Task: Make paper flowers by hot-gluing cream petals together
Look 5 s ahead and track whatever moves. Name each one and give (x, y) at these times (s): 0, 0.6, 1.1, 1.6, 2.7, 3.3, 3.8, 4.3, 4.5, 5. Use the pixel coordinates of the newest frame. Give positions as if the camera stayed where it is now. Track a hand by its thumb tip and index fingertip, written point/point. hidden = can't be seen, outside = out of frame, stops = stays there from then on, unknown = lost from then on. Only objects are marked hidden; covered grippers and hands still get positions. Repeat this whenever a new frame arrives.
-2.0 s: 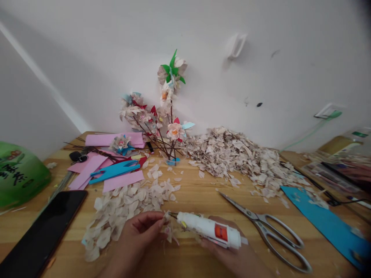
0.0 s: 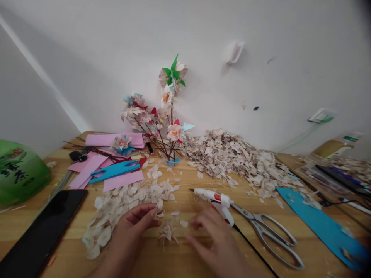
cream flower with pink center: (168, 233) (184, 238) (190, 235) (186, 241) (183, 253) (183, 250) (181, 253) (180, 258) stops
cream petal: (159, 206) (162, 210) (171, 230) (164, 221) hidden hidden hidden hidden hidden hidden
left hand: (156, 207)/(155, 206) (161, 211)/(158, 211) (171, 229)/(168, 232) (164, 216)/(163, 219) (165, 252)/(183, 265) (159, 261)/(185, 241) (173, 247)/(176, 213) (169, 255)/(175, 215) (169, 256)/(173, 214) (166, 262)/(172, 216)
right hand: (194, 232)/(195, 226) (182, 238)/(184, 236) (186, 234)/(187, 228) (185, 237)/(184, 234) (192, 242)/(184, 245) (196, 236)/(184, 241) (181, 240)/(181, 243) (179, 248)/(180, 250) (179, 250)/(181, 250) (181, 253)/(181, 252)

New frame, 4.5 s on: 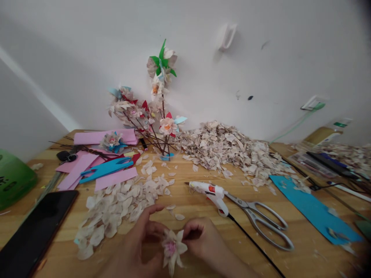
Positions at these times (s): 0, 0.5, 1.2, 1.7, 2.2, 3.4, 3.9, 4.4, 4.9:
cream flower with pink center: (173, 249) (173, 250) (178, 238) (176, 234) (171, 243) (164, 242) stops
left hand: (162, 251)/(165, 210) (160, 258)/(165, 211) (158, 243)/(162, 206) (163, 233)/(158, 207) (132, 190)/(125, 183) (137, 198)/(136, 184) (137, 203)/(140, 189) (146, 201)/(147, 193) (149, 201)/(152, 197)
right hand: (174, 244)/(175, 244) (175, 246)/(175, 245) (173, 238)/(179, 239) (179, 229)/(178, 231) (182, 232)/(174, 235) (163, 192)/(162, 180) (163, 191)/(161, 180) (156, 193)/(166, 183) (151, 205)/(164, 191)

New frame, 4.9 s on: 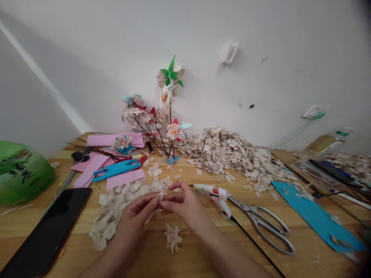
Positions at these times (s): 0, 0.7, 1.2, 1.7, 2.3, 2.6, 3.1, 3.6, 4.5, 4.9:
white hot glue gun: (214, 194) (214, 194) (214, 194) (214, 194) (216, 204) (208, 217) (205, 219) stops
cream petal: (161, 197) (147, 189) (147, 190) (161, 201) (165, 206) stops
left hand: (160, 198)/(161, 195) (150, 191)/(146, 189) (150, 190)/(148, 188) (162, 201)/(160, 203) (166, 207)/(167, 210) stops
right hand: (162, 201)/(172, 190) (169, 212)/(159, 197) (175, 202)/(170, 193) (222, 213)/(223, 199) (205, 209)/(203, 205) (197, 224)/(203, 227) (195, 225)/(206, 229) stops

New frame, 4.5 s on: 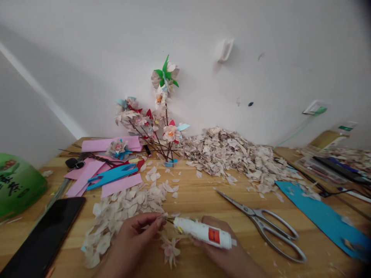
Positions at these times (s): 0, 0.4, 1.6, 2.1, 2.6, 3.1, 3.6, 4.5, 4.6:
white hot glue gun: (203, 232) (204, 231) hidden (215, 202) stops
cream flower with pink center: (170, 250) (170, 250) (170, 250) (170, 250) (191, 234) (195, 241) (192, 246) (188, 239) (188, 240)
cream petal: (164, 218) (164, 217) (160, 211) (159, 211) (160, 214) (179, 243) (180, 243) (173, 239) (174, 240)
left hand: (163, 220)/(166, 219) (163, 219)/(167, 218) (159, 214)/(159, 213) (160, 214)/(161, 212) (161, 214)/(162, 215) (178, 243)/(180, 248) (180, 245)/(184, 250) (168, 224)/(177, 225) (173, 226)/(178, 225)

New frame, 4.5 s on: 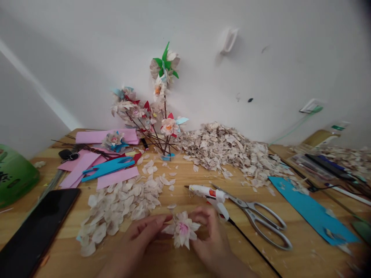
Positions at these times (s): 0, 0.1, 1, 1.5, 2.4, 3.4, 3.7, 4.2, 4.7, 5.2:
cream flower with pink center: (183, 229) (183, 230) (194, 217) (187, 238) (192, 267) (173, 234) (174, 240) stops
left hand: (164, 215)/(172, 216) (169, 217)/(174, 216) (168, 225)/(163, 204) (188, 247)/(167, 207) outside/(181, 216) (137, 188)/(130, 186) (136, 193)/(137, 184) (132, 210)/(149, 199) (126, 220)/(152, 201) (138, 202)/(148, 189)
right hand: (187, 230)/(192, 214) (186, 230)/(192, 212) (184, 232)/(190, 208) (180, 266)/(179, 221) outside/(182, 239) (185, 232)/(173, 211) (184, 230)/(176, 207) (199, 223)/(191, 201) (215, 220)/(215, 205) (237, 192)/(239, 184)

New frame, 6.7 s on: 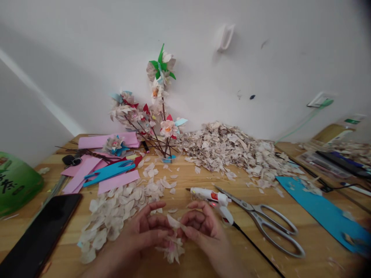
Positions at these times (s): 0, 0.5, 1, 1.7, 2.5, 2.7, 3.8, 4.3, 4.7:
white hot glue gun: (212, 197) (212, 197) (212, 197) (212, 197) (207, 225) (203, 228) (202, 227) (201, 232) (203, 230)
cream petal: (173, 222) (173, 237) (179, 232) (153, 202) (161, 214) stops
left hand: (166, 231)/(166, 206) (170, 243)/(171, 208) (174, 242)/(172, 207) (151, 203)/(143, 190) (161, 214)/(151, 201) stops
right hand: (186, 228)/(189, 211) (185, 237)/(184, 217) (186, 225)/(193, 213) (238, 203)/(254, 184) (199, 231)/(203, 231) (196, 234)/(203, 239) (198, 231)/(206, 239) (198, 233)/(206, 242) (200, 232)/(208, 241)

